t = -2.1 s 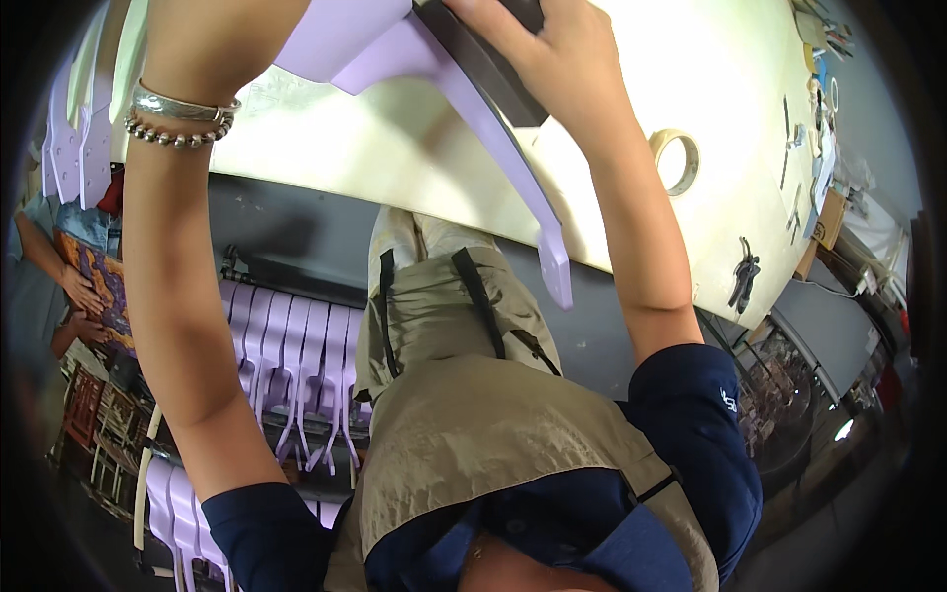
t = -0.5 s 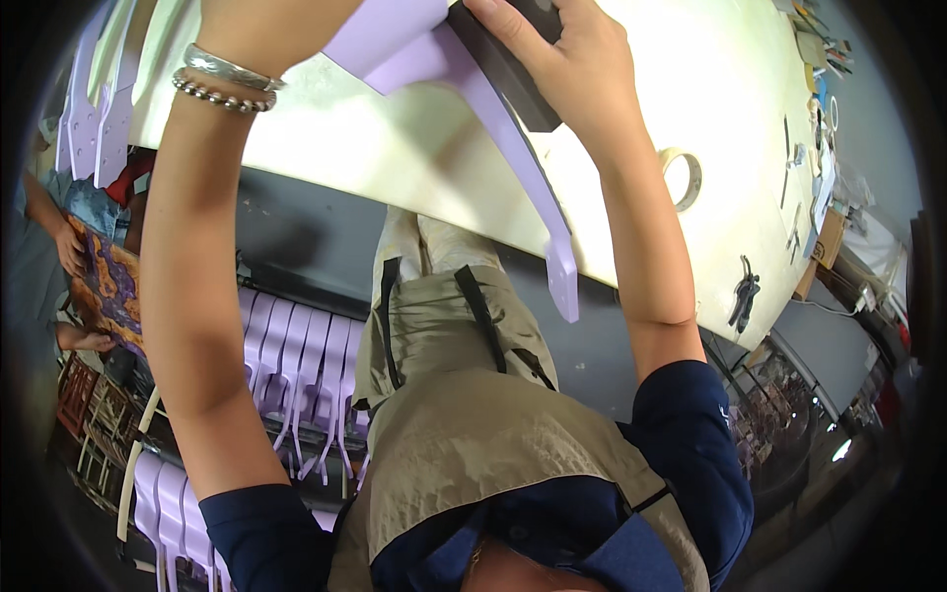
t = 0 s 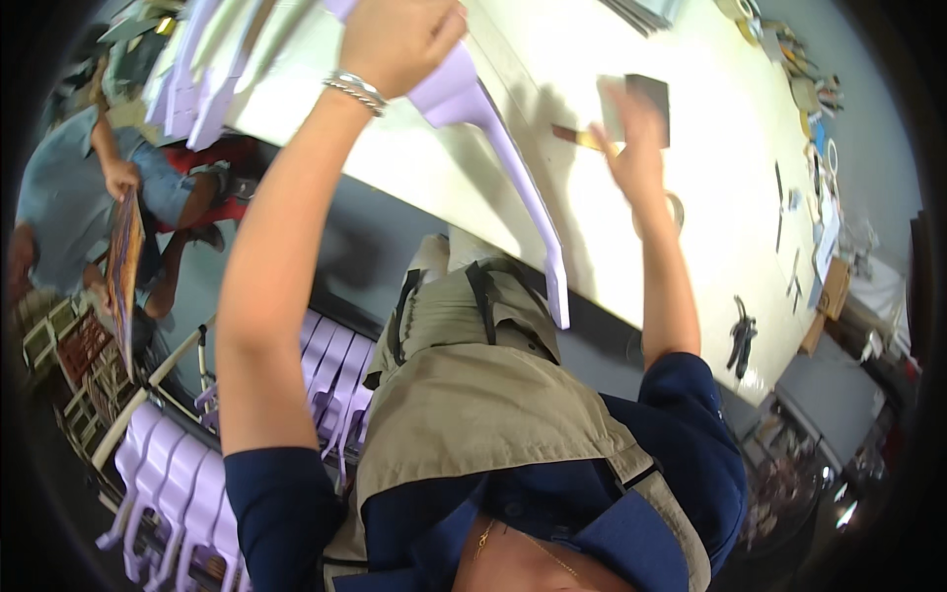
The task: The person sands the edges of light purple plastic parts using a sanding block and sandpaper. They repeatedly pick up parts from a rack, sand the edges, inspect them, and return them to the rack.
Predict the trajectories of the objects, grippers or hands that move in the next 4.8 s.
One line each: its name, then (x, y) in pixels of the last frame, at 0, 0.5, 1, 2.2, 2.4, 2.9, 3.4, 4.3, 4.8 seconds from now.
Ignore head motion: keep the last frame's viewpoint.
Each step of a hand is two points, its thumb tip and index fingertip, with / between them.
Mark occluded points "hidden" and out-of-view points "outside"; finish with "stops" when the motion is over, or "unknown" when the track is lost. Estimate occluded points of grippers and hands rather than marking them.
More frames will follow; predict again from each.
light purple ukulele: (436, 81) (381, 105) (160, 325) (324, 549) (322, 542) (318, 538) (318, 538) hidden hidden
light purple ukulele with taped neck: hidden (444, 578) (444, 578) (444, 578) (444, 578) (442, 569) (446, 555) (323, 199) (317, 139)
left hand: (461, 11)/(458, 11) (543, 190)/(554, 172) (283, 393)/(257, 409) outside outside/(289, 591) outside outside (166, 337)/(171, 296) (131, 235)/(156, 193)
right hand: (585, 127)/(601, 93) (569, 232)/(561, 214) (348, 215)/(356, 244) (296, 250)/(304, 250) (294, 251)/(303, 252) (287, 263)/(295, 269) (318, 263)/(326, 267) (506, 133)/(458, 124) (535, 148)/(473, 124)

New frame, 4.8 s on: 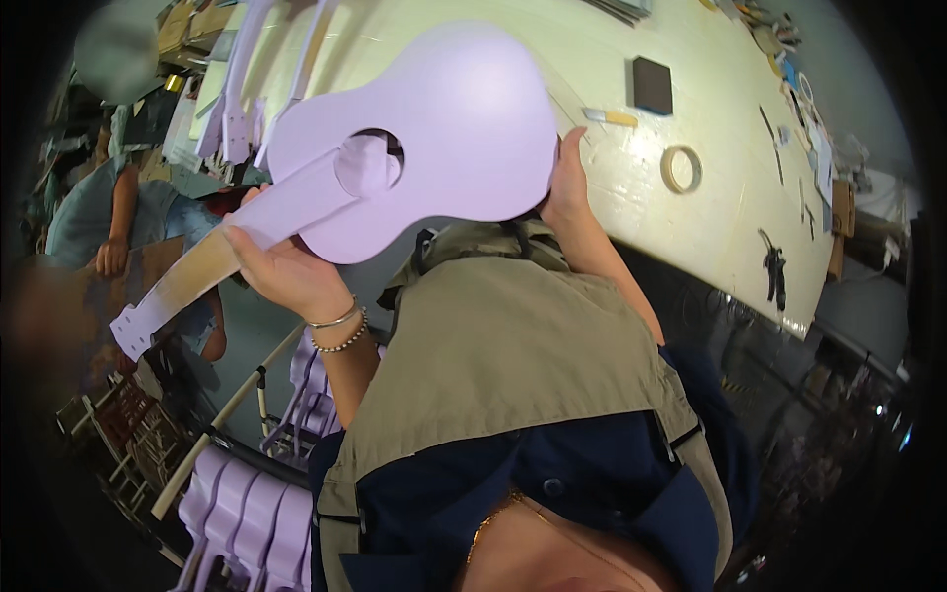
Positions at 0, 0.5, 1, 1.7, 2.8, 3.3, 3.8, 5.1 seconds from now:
light purple ukulele with taped neck: (377, 155) (414, 151) (435, 158) (487, 116) (412, 213) (421, 174) (398, 200) (406, 164)
left hand: (223, 235)/(243, 199) (259, 197)/(275, 156) (317, 220)/(298, 158) (528, 178)/(484, 96) (318, 227)/(334, 210) (320, 227)/(328, 209) (273, 227)/(245, 183) (263, 214)/(283, 190)
right hand: (583, 125)/(524, 118) (614, 147)/(555, 131) (596, 154)/(562, 134) (537, 189)/(535, 164) (524, 280)/(537, 116) (616, 183)/(567, 102) (543, 185)/(581, 101) (614, 141)/(553, 123)

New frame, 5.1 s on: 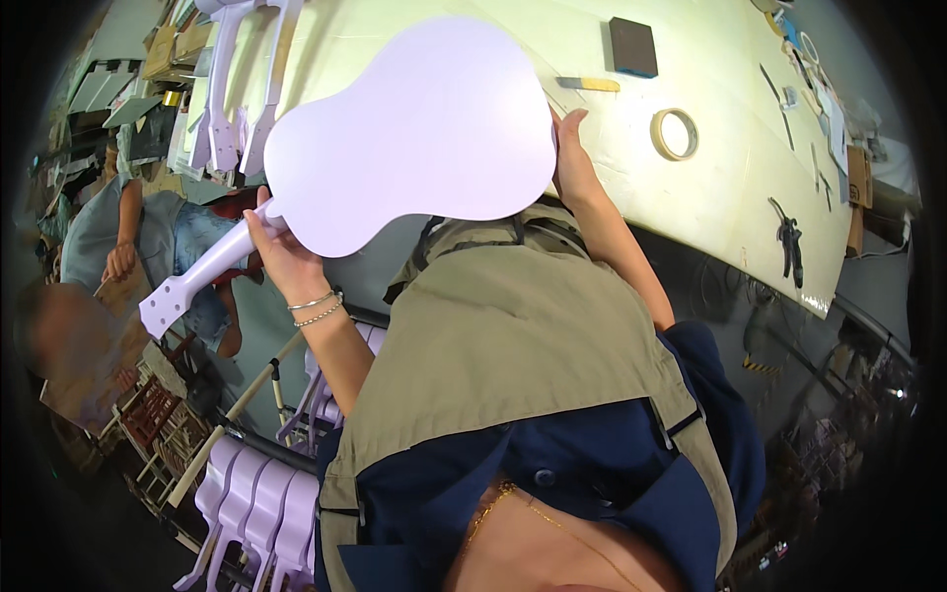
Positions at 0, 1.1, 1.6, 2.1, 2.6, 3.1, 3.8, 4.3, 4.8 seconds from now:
light purple ukulele with taped neck: (388, 151) (399, 154) (384, 169) (421, 144) (398, 144) (419, 141) (416, 141) (453, 50) (450, 67)
masking tape roll: (675, 135) (675, 135) (675, 135) (675, 135) (675, 135) (675, 135) (675, 135) outside outside
left hand: (244, 214)/(265, 189) (249, 204)/(270, 169) (253, 203)/(255, 162) (281, 165)/(251, 124) (256, 202)/(243, 115) (254, 207)/(236, 102) (245, 52)/(246, 7) outside outside
right hand: (582, 104)/(523, 94) (615, 126)/(558, 116) (567, 160)/(566, 128) (597, 131)/(580, 109) (618, 140)/(600, 86) (607, 119)/(612, 82) (645, 155)/(657, 149) (580, 27)/(582, 17) (519, 1)/outside

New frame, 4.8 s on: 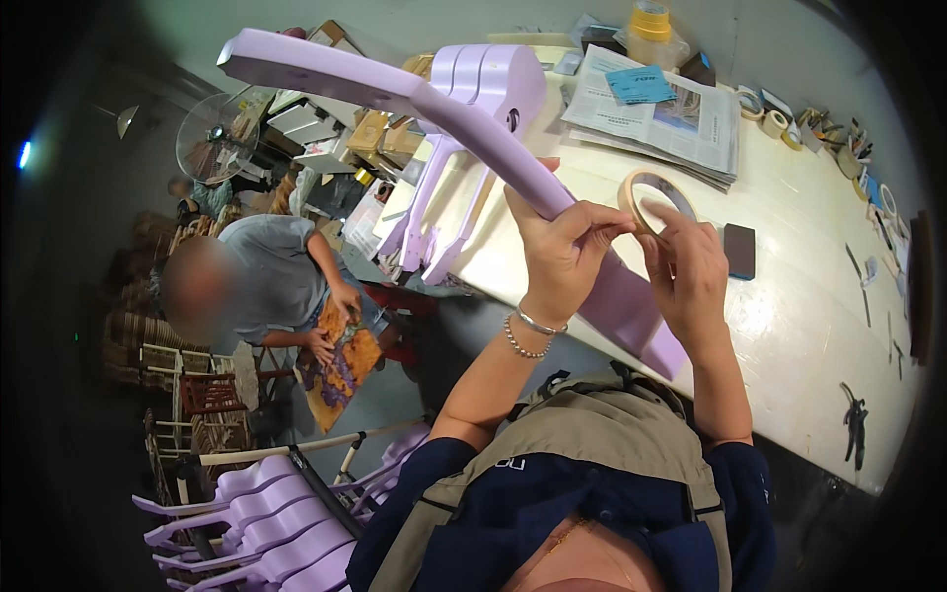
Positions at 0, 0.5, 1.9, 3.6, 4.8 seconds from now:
light purple ukulele with taped neck: (599, 274) (602, 281) (570, 282) (593, 284) (557, 288)
masking tape roll: (658, 204) (651, 219) (362, 79) (658, 220) (608, 160)
left hand: (619, 220)/(623, 215) (613, 221)/(617, 221) (555, 237)/(566, 204) (603, 240)/(598, 209) (550, 230)/(535, 199)
right hand: (644, 236)/(647, 219) (638, 230)/(637, 223) (382, 177)/(389, 145) (631, 253)/(647, 215) (575, 224)/(586, 211)

